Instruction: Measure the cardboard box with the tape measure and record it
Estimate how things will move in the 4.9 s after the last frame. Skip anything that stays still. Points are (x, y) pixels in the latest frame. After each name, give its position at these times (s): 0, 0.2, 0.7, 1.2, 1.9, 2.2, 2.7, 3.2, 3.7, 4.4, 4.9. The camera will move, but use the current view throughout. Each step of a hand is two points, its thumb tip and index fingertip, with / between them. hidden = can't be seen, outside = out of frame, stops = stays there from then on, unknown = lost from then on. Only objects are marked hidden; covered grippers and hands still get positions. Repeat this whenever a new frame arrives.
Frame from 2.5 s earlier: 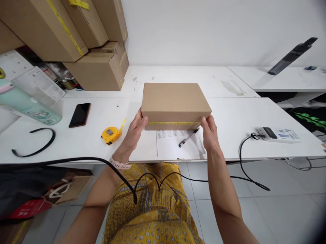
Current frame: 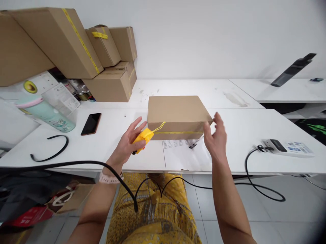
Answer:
cardboard box with yellow tape: (178, 117) (156, 113) stops
yellow tape measure: (143, 139) (150, 147) (168, 151) (165, 154) (161, 128) (165, 118) (144, 105) (130, 105) (135, 107) (126, 118) (122, 107)
left hand: (147, 141)/(141, 117) (159, 159)/(145, 121) (174, 164)/(167, 127) (173, 165)/(170, 149) (170, 138)/(172, 123) (172, 125)/(173, 112) (146, 111)/(148, 104) (131, 111)/(134, 108) (138, 113)/(144, 109) (130, 122)/(133, 118) (124, 113)/(131, 108)
right hand: (207, 122)/(212, 113) (193, 137)/(185, 132) (171, 155)/(168, 139) (177, 145)/(160, 158) (180, 120)/(184, 129) (174, 109)/(180, 120) (207, 88)/(211, 94) (206, 103)/(206, 108) (200, 104)/(201, 105) (191, 104)/(194, 106) (188, 104)/(187, 101)

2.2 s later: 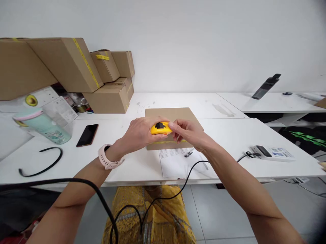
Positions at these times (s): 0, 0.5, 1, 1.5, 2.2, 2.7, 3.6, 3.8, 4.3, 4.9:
yellow tape measure: (161, 128) (142, 116) (129, 116) (134, 119) (125, 128) (121, 119) (121, 117) (122, 114) (150, 190) (162, 159)
left hand: (167, 134)/(168, 123) (144, 122)/(145, 115) (130, 122)/(132, 119) (136, 124)/(141, 120) (129, 132)/(132, 128) (124, 124)/(129, 119) (124, 122)/(128, 118) (124, 121)/(127, 116) (157, 181)/(156, 170) (155, 157)/(162, 144)
right hand: (168, 120)/(175, 130) (196, 102)/(200, 107) (197, 115)/(198, 119) (192, 115)/(193, 117) (184, 115)/(187, 117) (182, 116)/(181, 113) (180, 115)/(178, 117) (184, 110)/(186, 114) (166, 105)/(167, 109) (160, 106)/(160, 107)

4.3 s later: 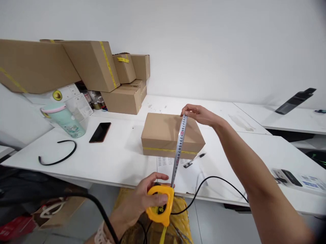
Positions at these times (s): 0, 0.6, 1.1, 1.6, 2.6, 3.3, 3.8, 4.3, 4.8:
cardboard box with yellow tape: (171, 135) (171, 135) (171, 135) (171, 135) (177, 130) (178, 124) stops
yellow tape measure: (160, 203) (173, 169) (172, 164) (174, 165) (140, 135) (167, 174) (169, 180) stops
left hand: (169, 195)/(166, 180) (170, 169)/(176, 154) (172, 163)/(175, 150) (178, 159)/(179, 155) (143, 138)/(141, 127) (176, 189)/(172, 165) (176, 197)/(173, 171) (178, 199)/(174, 171) (173, 202)/(171, 171)
right hand: (184, 112)/(183, 116) (175, 111)/(174, 112) (176, 111)/(176, 113) (175, 112)/(176, 114) (200, 120)/(201, 118) (193, 111)/(191, 112) (187, 112)/(180, 106) (186, 112)/(179, 106) (187, 113)/(181, 104)

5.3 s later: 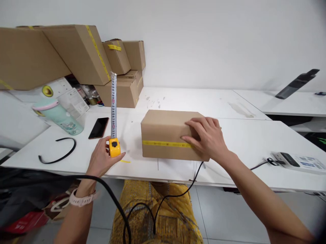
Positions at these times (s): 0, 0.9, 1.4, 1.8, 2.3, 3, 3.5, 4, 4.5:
cardboard box with yellow tape: (174, 135) (176, 133) (176, 133) (183, 105) (177, 112) stops
yellow tape measure: (115, 147) (151, 134) (135, 125) (141, 104) (160, 92) (163, 99) stops
black and clear pen: (194, 145) (194, 145) (194, 145) (194, 145) (194, 145) (191, 144) (211, 129) (201, 135) (201, 136)
left hand: (125, 152)/(113, 138) (154, 143)/(155, 126) (142, 123)/(134, 121) (146, 103)/(137, 103) (165, 95)/(159, 92) (160, 112)/(159, 105) (179, 180)/(176, 160) (196, 179)/(187, 156) (198, 175)/(189, 155)
right hand: (182, 135)/(184, 124) (183, 117)/(185, 129) (217, 108)/(205, 114) (210, 100)/(205, 95) (206, 107)/(202, 111) (200, 143)/(197, 146) (201, 135)/(200, 137) (186, 143)/(189, 145) (186, 143)/(190, 147)

